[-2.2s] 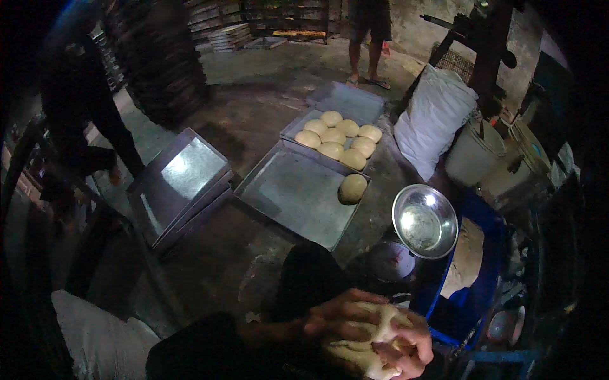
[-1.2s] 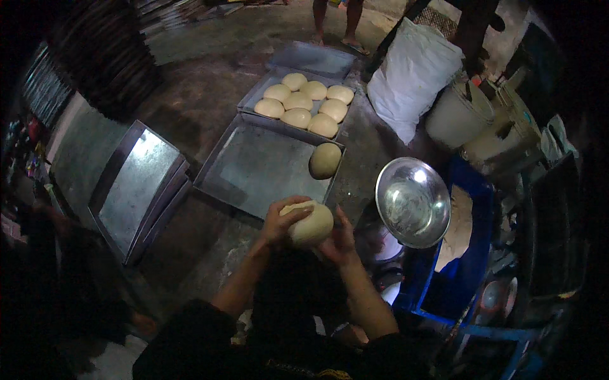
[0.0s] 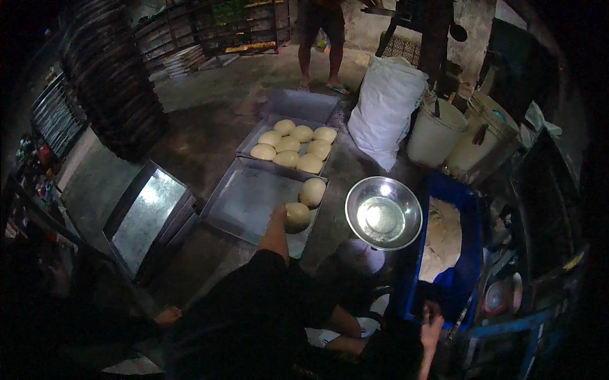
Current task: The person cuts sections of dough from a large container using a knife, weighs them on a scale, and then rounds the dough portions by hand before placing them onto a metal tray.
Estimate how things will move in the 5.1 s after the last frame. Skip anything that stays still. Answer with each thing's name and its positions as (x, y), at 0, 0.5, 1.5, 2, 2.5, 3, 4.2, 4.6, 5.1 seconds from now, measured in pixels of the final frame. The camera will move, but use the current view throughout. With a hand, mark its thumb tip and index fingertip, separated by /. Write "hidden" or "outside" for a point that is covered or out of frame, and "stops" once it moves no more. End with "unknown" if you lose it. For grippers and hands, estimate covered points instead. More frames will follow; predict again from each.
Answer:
left hand: (291, 200)/(280, 206) (286, 192)/(268, 200) (352, 213)/(347, 196) (352, 215)/(353, 201) (350, 214)/(344, 200) (378, 257)/(372, 227) (386, 296)/(386, 277) (388, 296)/(389, 296) (401, 301)/(403, 289)
right hand: (426, 309)/(428, 305) (399, 318)/(411, 311) (360, 231)/(375, 216) (368, 229)/(382, 207) (365, 226)/(358, 228) (380, 265)/(375, 245) (377, 319)/(379, 290) (396, 319)/(389, 320) (444, 322)/(463, 319)

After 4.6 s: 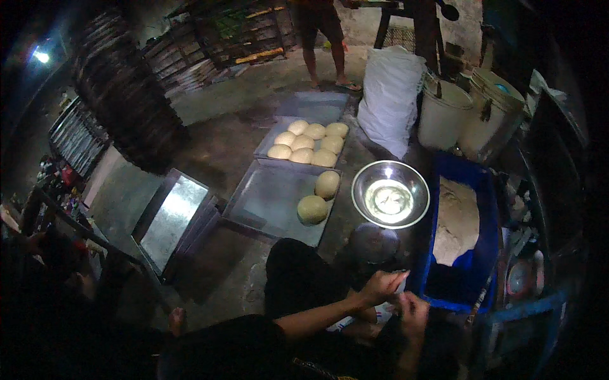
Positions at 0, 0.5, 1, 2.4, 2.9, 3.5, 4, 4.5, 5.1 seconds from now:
large dough portion: hidden hidden hidden (462, 215) (432, 186) (387, 202) (403, 209) (401, 207) (392, 207)
long knife: (482, 294) (482, 294) (494, 286) (446, 245) (455, 278) (441, 290) (443, 290) (437, 279) (397, 195)
left hand: (397, 274)/(399, 274) (411, 278)/(412, 266) (440, 275)/(453, 261) (470, 197)/(474, 185) (426, 176)/(440, 158) (382, 196)/(399, 183) (399, 208)/(413, 187) (389, 213)/(396, 200) (389, 189)/(392, 181)
right hand: (406, 297)/(400, 298) (462, 301)/(482, 296) (480, 309)/(474, 308) (444, 247)/(438, 256) (446, 299)/(437, 309) (435, 309)/(425, 318) (433, 309)/(424, 317) (422, 305)/(414, 311) (385, 210)/(378, 221)

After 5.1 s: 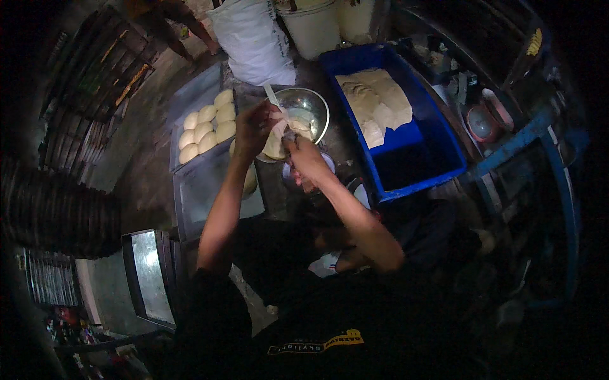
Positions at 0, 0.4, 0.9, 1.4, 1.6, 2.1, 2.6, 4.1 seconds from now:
large dough portion: (284, 139) (295, 135) (295, 135) (289, 135) (286, 137) (295, 131) (295, 131) (280, 128)
long knife: (285, 123) (313, 223) (403, 184) (392, 156) (314, 174) (300, 167) (451, 158) (438, 159)
small dough scrap: (277, 117) (315, 75) hidden hidden hidden hidden hidden hidden
small dough scrap: hidden hidden hidden hidden (267, 133) (305, 112) hidden hidden
left hand: (276, 123)/(274, 114) (317, 85)/(314, 73) (337, 100)/(337, 89) (285, 148)/(283, 138) (276, 140)/(271, 127) (304, 116)/(301, 105) (378, 132)/(370, 127) (310, 160)/(304, 156)
right hand: (285, 144)/(288, 157) (338, 245)/(338, 254) (411, 212)/(404, 217) (403, 184)/(398, 188) (340, 201)/(337, 203) (311, 185)/(306, 187) (450, 179)/(453, 172) (289, 102)/(287, 109)

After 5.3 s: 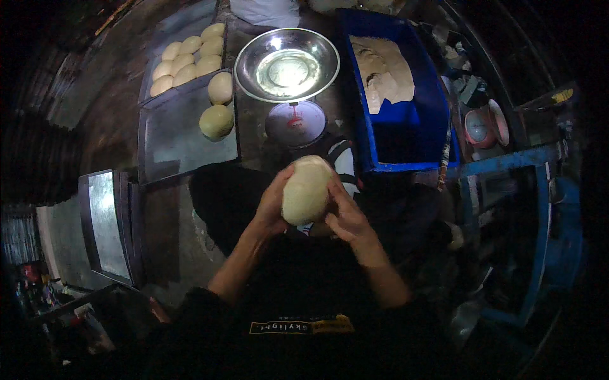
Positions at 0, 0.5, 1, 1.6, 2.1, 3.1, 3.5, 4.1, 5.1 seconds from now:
large dough portion: (307, 191) (345, 186) (319, 181) (318, 178) (309, 178) (322, 170) (308, 177) (327, 177) (313, 186)
left hand: (287, 166)/(311, 166) (312, 175)/(313, 163) (295, 165)/(322, 160) (299, 161)/(322, 156) (289, 165)/(310, 160) (296, 158)/(319, 152) (285, 164)/(306, 160) (296, 162)/(312, 160) (301, 171)/(307, 163)
right hand: (331, 183)/(324, 167) (350, 175)/(343, 169) (373, 150)/(380, 139) (371, 166)/(381, 158) (299, 205)/(306, 173) (314, 204)/(329, 172) (294, 220)/(300, 185) (335, 167)/(333, 158) (321, 171)/(315, 165)

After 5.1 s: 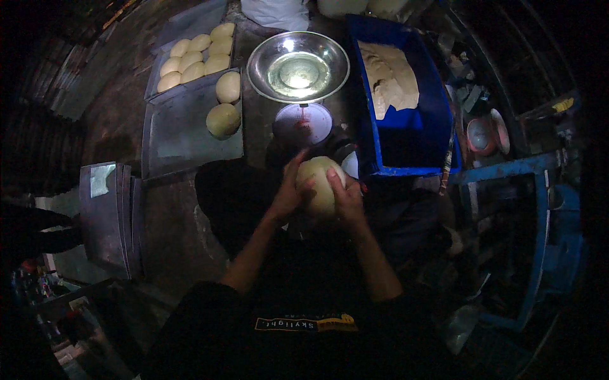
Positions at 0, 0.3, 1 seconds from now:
large dough portion: (320, 185) (313, 192) (319, 209)
left hand: (307, 171)/(313, 164) (302, 169)/(318, 171) (291, 175)/(326, 180)
right hand: (327, 171)/(320, 166) (337, 169)/(333, 160) (322, 184)/(332, 151)

